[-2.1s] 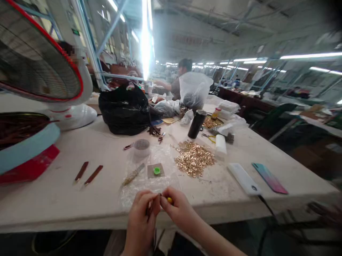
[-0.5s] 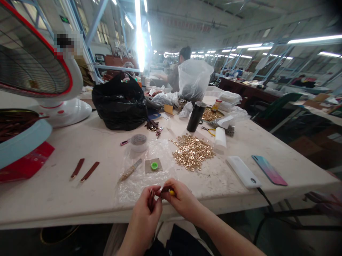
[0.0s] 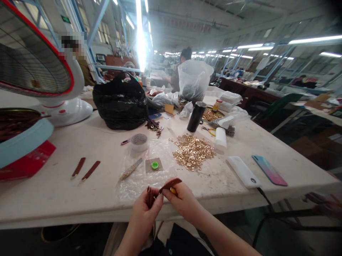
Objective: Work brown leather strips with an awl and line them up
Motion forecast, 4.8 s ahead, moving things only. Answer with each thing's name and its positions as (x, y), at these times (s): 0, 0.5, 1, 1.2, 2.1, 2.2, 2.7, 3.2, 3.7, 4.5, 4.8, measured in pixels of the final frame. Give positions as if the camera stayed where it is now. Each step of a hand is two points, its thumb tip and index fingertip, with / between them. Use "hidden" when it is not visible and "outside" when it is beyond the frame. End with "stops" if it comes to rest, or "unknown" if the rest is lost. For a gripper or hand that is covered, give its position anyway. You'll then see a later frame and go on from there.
yellow-handled awl: (173, 191) (172, 191) (179, 172) (172, 160) (167, 159) (165, 159) (172, 159) (171, 175) (171, 186) (164, 187) (157, 189)
brown leather strip: (170, 184) (170, 183) (156, 176) (148, 171) (143, 171) (143, 171) (145, 171) (152, 174) (163, 181) (162, 181) (158, 183)
bunch of brown leather strips: (150, 198) (154, 197) (143, 186) (136, 182) (131, 182) (131, 183) (132, 183) (137, 189) (143, 195) (139, 195) (135, 196)
left hand: (164, 194)/(163, 196) (164, 193)/(164, 196) (153, 183)/(154, 190) (147, 178)/(147, 184) (142, 177)/(142, 186) (142, 177)/(141, 186) (143, 178)/(143, 186) (149, 185)/(148, 189) (157, 192)/(154, 196) (152, 193)/(148, 195) (147, 194)/(144, 198)
right hand: (163, 191)/(162, 192) (163, 189)/(161, 190) (179, 158)/(177, 168) (172, 154)/(170, 160) (167, 154)/(165, 160) (166, 155)/(164, 161) (176, 152)/(172, 159) (179, 162)/(173, 173) (162, 186)/(160, 190) (153, 194)/(152, 195) (145, 195)/(149, 196)

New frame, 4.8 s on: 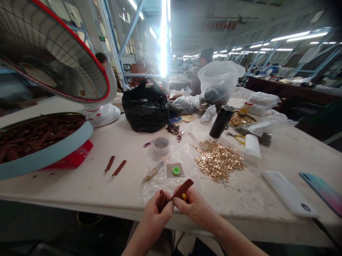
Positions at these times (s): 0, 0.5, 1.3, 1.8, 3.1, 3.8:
yellow-handled awl: (184, 197) (191, 199) (191, 216) hidden (192, 214) (210, 178)
brown leather strip: (182, 190) (119, 170) stops
bunch of brown leather strips: (162, 201) (111, 177) (150, 175) (148, 175) (168, 195) (173, 188)
knife with wrapped handle: (154, 171) (154, 171) (153, 170) (164, 169) (156, 178) (156, 178)
left hand: (174, 201)/(171, 204) (120, 174)/(116, 176) (148, 177)/(149, 178) (158, 176)/(156, 175) (173, 187)/(173, 183) (186, 191)/(181, 189)
right hand: (172, 201)/(175, 203) (178, 197)/(180, 202) (181, 224)/(182, 222) unknown

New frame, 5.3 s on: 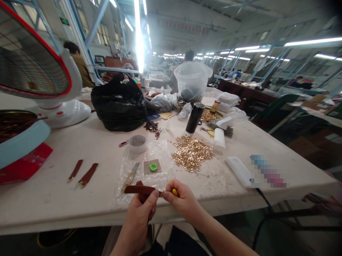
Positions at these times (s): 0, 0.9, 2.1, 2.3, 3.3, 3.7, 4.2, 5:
yellow-handled awl: (175, 192) (168, 194) (171, 192) (170, 191) (166, 160) (165, 161) (171, 173) (166, 184)
brown leather strip: (141, 190) (146, 192) (164, 184) (165, 182) (142, 172) (142, 172) (149, 174) (158, 180)
bunch of brown leather strips: (141, 197) (146, 200) (151, 202) (151, 199) (130, 186) (130, 186) (135, 191) (139, 194)
left hand: (158, 190)/(155, 196) (158, 191)/(156, 198) (163, 198)/(164, 199) (163, 197)/(162, 199) (142, 183)/(139, 184) (141, 184)/(139, 186) (148, 188)/(147, 190) (153, 193)/(150, 196)
right hand: (162, 196)/(168, 197) (159, 193)/(164, 197) (161, 194)/(161, 194) (159, 191)/(158, 190) (164, 155)/(164, 161) (164, 155)/(163, 161) (178, 161)/(175, 170) (155, 187)/(154, 191)

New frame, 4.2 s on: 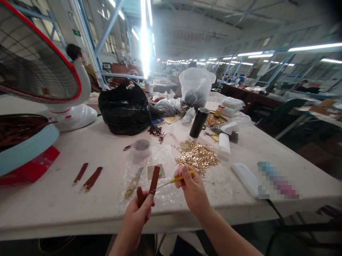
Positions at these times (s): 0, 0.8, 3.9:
yellow-handled awl: (177, 179) (172, 191) (174, 214)
brown leather strip: (154, 180) (163, 187) (105, 181)
bunch of brown leather strips: (141, 197) (145, 200) (122, 200)
left hand: (153, 194)/(152, 196) (158, 200)/(155, 203) (127, 200)/(131, 188)
right hand: (185, 167)/(181, 177) (161, 194)/(160, 198) (159, 215)/(162, 220)

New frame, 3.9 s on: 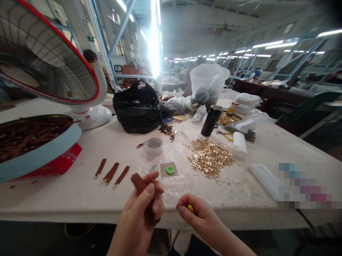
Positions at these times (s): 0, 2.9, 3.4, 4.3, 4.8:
yellow-handled awl: (191, 208) (195, 207) (196, 166) (197, 196) (191, 196)
brown leather strip: hidden hidden hidden (158, 196) (163, 206)
bunch of brown leather strips: (143, 191) hidden hidden (156, 189) (160, 198)
right hand: (177, 208)/(178, 213) (187, 211)/(186, 204) (198, 168)/(196, 168) (183, 198)/(185, 199) (180, 192)/(177, 193)

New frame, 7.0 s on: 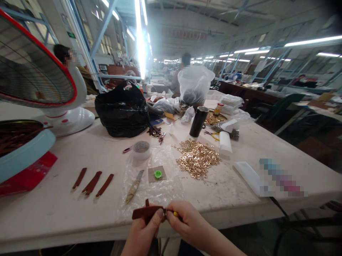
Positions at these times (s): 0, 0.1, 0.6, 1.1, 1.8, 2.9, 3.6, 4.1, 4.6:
yellow-handled awl: (176, 214) (177, 214) (182, 223) (177, 214) (179, 211) (179, 207) (178, 212) (175, 209) (175, 206)
brown leather strip: (148, 212) (148, 215) (150, 209) (161, 202) (171, 200) (172, 200) (176, 205) (172, 199) (174, 197)
bunch of brown leather strips: (148, 203) (148, 205) (149, 219) (155, 220) (159, 229) (154, 218) (152, 222) (148, 220) (149, 216)
left hand: (163, 208)/(163, 214) (163, 211)/(163, 215) (164, 211)/(161, 220) (166, 216)/(167, 221) (170, 222)/(171, 229) (170, 216)/(169, 219) (166, 218)/(162, 227) (164, 217)/(163, 225) (165, 213)/(164, 209)
right hand: (168, 216)/(171, 227) (167, 217)/(171, 228) (168, 230)/(165, 222) (167, 220)/(170, 223) (168, 215)/(168, 215) (168, 207)/(171, 217) (166, 215)/(166, 219) (165, 209)/(168, 213) (163, 208)/(162, 210)

